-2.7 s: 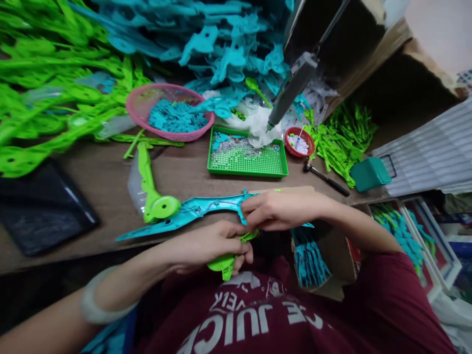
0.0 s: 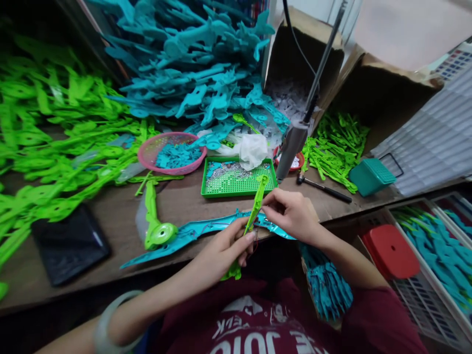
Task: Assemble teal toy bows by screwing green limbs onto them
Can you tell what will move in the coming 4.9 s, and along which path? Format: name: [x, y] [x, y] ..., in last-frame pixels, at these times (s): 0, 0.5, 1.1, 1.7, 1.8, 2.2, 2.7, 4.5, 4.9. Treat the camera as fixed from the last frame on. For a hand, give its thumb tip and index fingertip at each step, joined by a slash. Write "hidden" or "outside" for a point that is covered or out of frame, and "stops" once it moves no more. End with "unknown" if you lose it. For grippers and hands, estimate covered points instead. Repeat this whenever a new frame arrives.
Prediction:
green limb half with ribbed inside: [251, 220] [259, 210] [265, 213] [268, 217] [269, 217] [268, 217] [272, 214] [361, 185] [321, 196]
left hand: [259, 234]/[259, 235] [259, 220]/[259, 234] [262, 221]/[257, 239] [262, 228]/[258, 243] [262, 229]/[259, 243] [267, 227]/[261, 245] [266, 228]/[265, 239] [283, 202]/[281, 192] [293, 212]/[288, 201]
right hand: [262, 207]/[263, 210] [268, 207]/[261, 212] [268, 216]/[265, 216] [272, 219]/[264, 216] [272, 220]/[263, 217] [272, 217]/[266, 216] [275, 217]/[269, 216] [349, 193]/[340, 193] [342, 187]/[343, 192]

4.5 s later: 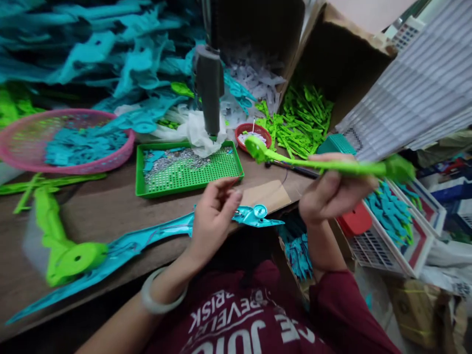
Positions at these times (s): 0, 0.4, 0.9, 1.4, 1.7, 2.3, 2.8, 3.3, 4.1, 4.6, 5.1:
green limb half with ribbed inside: [324, 165] [289, 180] [318, 163] [272, 198] [270, 196] [264, 201] [262, 204] [262, 205] [268, 193] stops
teal toy bow body: [190, 224] [190, 224] [190, 224] [190, 224] [190, 224] [190, 224] [190, 224] [190, 224] [190, 224] [190, 224] [190, 240]
left hand: [242, 194]/[241, 183] [259, 202]/[254, 190] [272, 199]/[273, 204] [251, 216]/[251, 218] [255, 215]/[252, 222] [249, 208]/[247, 216] [253, 213]/[251, 222] [246, 210]/[245, 217] [241, 208]/[239, 216] [237, 213]/[235, 219] [231, 219]/[226, 226]
right hand: [313, 176]/[304, 175] [308, 168]/[310, 173] [333, 164]/[335, 166] [280, 179]/[285, 182] [281, 182]/[287, 176] [264, 206]/[266, 206] [262, 206]/[266, 206] [261, 204]/[266, 206] [255, 216]/[250, 214] stops

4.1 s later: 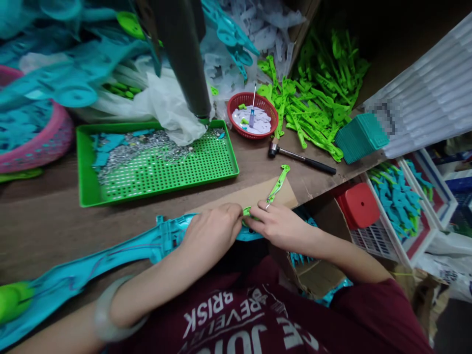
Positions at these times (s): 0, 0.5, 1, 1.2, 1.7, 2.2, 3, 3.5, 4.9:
green limb half with ribbed inside: [271, 196] [272, 201] [272, 202] [271, 201] [271, 200] [271, 199] [270, 199] [270, 199] [264, 203]
teal toy bow body: [164, 238] [164, 238] [164, 270] [165, 255] [167, 249] [166, 248] [166, 250] [167, 255] [160, 249]
left hand: [236, 216]/[233, 224] [231, 223]/[228, 229] [221, 237]/[215, 245] [220, 226]/[218, 232] [225, 219]/[218, 228] [227, 214]/[221, 223] [240, 224]/[243, 232] [228, 223]/[227, 229] [237, 245]/[247, 233]

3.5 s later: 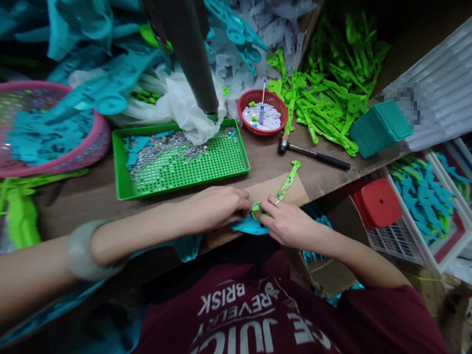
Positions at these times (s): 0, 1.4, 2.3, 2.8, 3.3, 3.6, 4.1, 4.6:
green limb half with ribbed inside: [280, 194] [279, 193] [274, 191] [269, 198] stops
teal toy bow body: [187, 243] [178, 239] [176, 240] [171, 240] stops
left hand: [240, 216]/[239, 222] [249, 238]/[257, 226] [239, 241]/[249, 234] [240, 243]/[251, 231] [227, 245]/[240, 230] [227, 245]/[241, 232] [227, 242]/[236, 234] [223, 241]/[234, 238]
right hand: [263, 224]/[257, 218] [270, 223]/[255, 216] [231, 228]/[225, 208] [240, 218]/[240, 222] [234, 221]/[234, 225] [238, 217]/[239, 221] stops

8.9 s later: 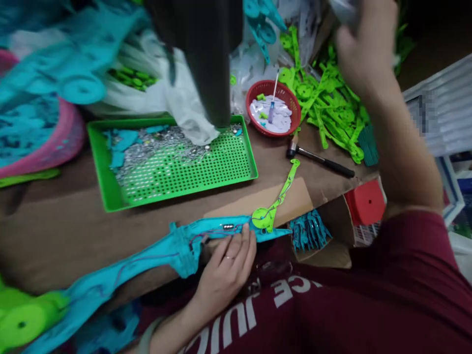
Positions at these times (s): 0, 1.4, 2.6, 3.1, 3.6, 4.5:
smooth green limb cover: hidden hidden hidden hidden [353, 146] [276, 198]
left hand: [244, 253]/[253, 237] [258, 237]/[263, 225] unknown

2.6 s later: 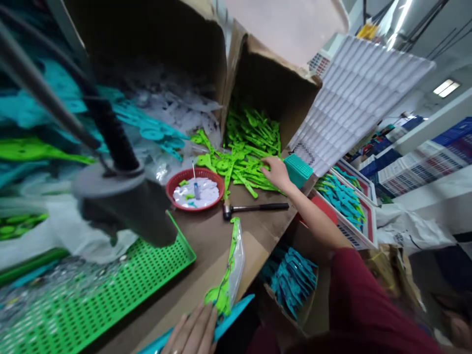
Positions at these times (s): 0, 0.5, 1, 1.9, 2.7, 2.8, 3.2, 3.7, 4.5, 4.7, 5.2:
green limb half with ribbed inside: [227, 271] [227, 271] [227, 271] [227, 271] [229, 274] [229, 274] [230, 275] [238, 266] [232, 282] [233, 282] [232, 276]
smooth green limb cover: hidden hidden [258, 199] [226, 269] [227, 267] [225, 268] [228, 274] [234, 266] [228, 280] [229, 280] [228, 274]

